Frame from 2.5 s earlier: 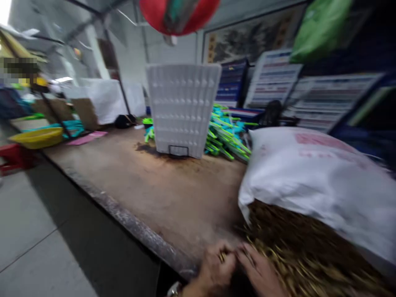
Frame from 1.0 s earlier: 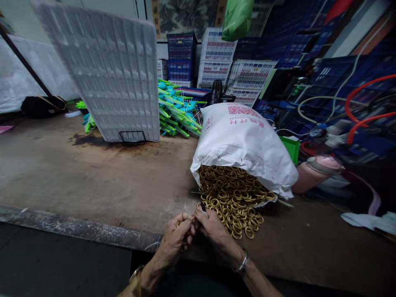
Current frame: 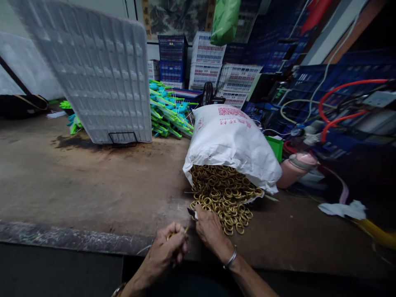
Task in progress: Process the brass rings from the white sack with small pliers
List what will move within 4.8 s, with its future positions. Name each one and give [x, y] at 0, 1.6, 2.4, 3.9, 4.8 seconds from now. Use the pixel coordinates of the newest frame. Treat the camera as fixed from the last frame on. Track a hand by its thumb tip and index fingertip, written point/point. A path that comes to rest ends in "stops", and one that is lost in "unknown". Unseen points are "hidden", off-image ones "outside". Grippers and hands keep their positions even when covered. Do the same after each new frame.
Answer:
small cutting tool with white grip: [193, 214] [216, 214] [208, 226] [195, 226] [202, 221]
left hand: [186, 229]/[184, 240] [193, 278]/[192, 286] [198, 233]/[194, 242] [192, 241]/[194, 254] [186, 223]/[185, 222]
right hand: [202, 220]/[195, 217] [207, 212]/[205, 214] [196, 226]/[199, 233] [204, 232]/[196, 224] [195, 219]/[195, 221]

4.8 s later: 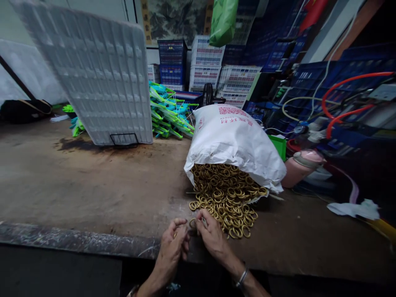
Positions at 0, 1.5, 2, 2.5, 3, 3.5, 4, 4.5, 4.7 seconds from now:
small cutting tool with white grip: [204, 222] [191, 222] [187, 207] [197, 207] [196, 221] [197, 215] [189, 230] [193, 211] [190, 207]
brass ring: [193, 224] [187, 232] hidden hidden hidden hidden hidden hidden hidden
brass ring: hidden hidden hidden [187, 212] [184, 223] [187, 226] [184, 226] [183, 233] hidden
left hand: [187, 224]/[187, 223] [185, 232]/[186, 242] [175, 226]/[177, 233] [182, 219]/[182, 217] [188, 226]/[189, 229] [186, 224]/[188, 235] [186, 227]/[185, 238] [181, 233]/[183, 241] [176, 226]/[180, 234]
right hand: [197, 220]/[197, 222] [199, 227]/[192, 222] [195, 210]/[192, 205] [187, 210]/[188, 212] [187, 218]/[188, 222] [188, 217]/[188, 225] [197, 236]/[188, 233] [202, 215]/[196, 211] [197, 208]/[194, 205]

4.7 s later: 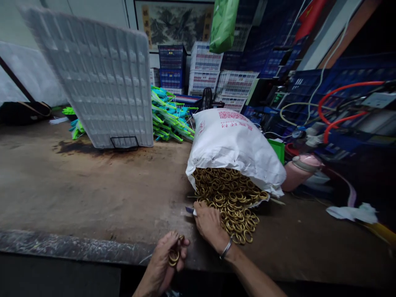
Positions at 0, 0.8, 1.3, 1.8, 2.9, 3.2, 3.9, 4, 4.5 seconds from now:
small cutting tool with white grip: [192, 211] [200, 217] [198, 226] [199, 222] [199, 205] [188, 210] [205, 213] [204, 214] [201, 225]
handful of brass rings: [174, 256] hidden hidden hidden [176, 251] [175, 250] [176, 247] stops
brass ring: [195, 213] [192, 226] [187, 230] [187, 230] hidden hidden hidden hidden hidden
left hand: [179, 231]/[183, 240] [187, 230]/[188, 224] [190, 229]/[188, 237] [186, 230]/[185, 237] [183, 232]/[184, 236] [179, 232]/[183, 231] [183, 221]/[183, 221] [186, 222]/[187, 221] [188, 224]/[186, 227]
right hand: [199, 212]/[196, 209] [192, 223]/[194, 225] [189, 226]/[193, 233] [192, 224]/[191, 232] [203, 208]/[203, 206] [195, 213]/[193, 209] [196, 215]/[195, 216] [194, 218]/[194, 217] [190, 225]/[186, 219]

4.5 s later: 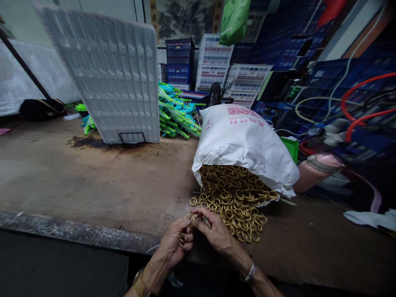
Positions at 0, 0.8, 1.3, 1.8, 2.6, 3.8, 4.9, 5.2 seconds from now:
small cutting tool with white grip: [206, 221] [204, 222] [202, 220] [198, 226] [196, 220] [193, 200] [197, 209] [199, 208]
handful of brass rings: [183, 238] [184, 244] hidden hidden [177, 245] [173, 246] hidden hidden
brass ring: [194, 219] [191, 227] [190, 227] [190, 228] [188, 235] hidden hidden hidden
left hand: [193, 219]/[191, 222] [193, 224]/[187, 226] [190, 226]/[189, 229] [190, 228]/[187, 232] [187, 235]/[185, 242] [177, 221]/[176, 233] [186, 215]/[185, 222] [184, 215]/[185, 223]
right hand: [195, 220]/[191, 214] [190, 225]/[191, 225] [190, 221]/[191, 228] [196, 227]/[192, 232] [204, 227]/[196, 223] [197, 203]/[194, 199] [185, 211]/[187, 217] [189, 210]/[187, 217]

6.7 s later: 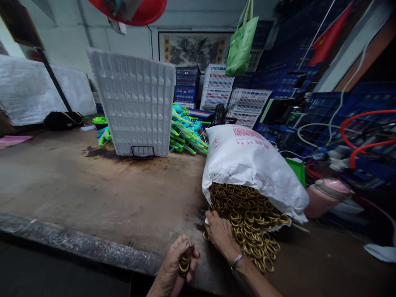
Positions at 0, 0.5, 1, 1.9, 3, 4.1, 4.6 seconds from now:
small cutting tool with white grip: [204, 219] [208, 220] [211, 229] [210, 228] [203, 238] [211, 219] [212, 220]
handful of brass rings: [184, 263] [185, 257] [187, 250] [190, 239] [190, 241] [188, 249] [193, 252]
left hand: [190, 238]/[192, 246] [192, 235]/[190, 242] [198, 229]/[197, 233] [201, 231]/[199, 241] [201, 232]/[197, 244] [193, 232]/[192, 237] [199, 230]/[198, 232]
right hand: [208, 222]/[206, 218] [212, 222]/[206, 221] [201, 226]/[202, 236] [202, 227]/[203, 236] [210, 244]/[200, 241] [217, 225]/[214, 221] [219, 226]/[214, 224]

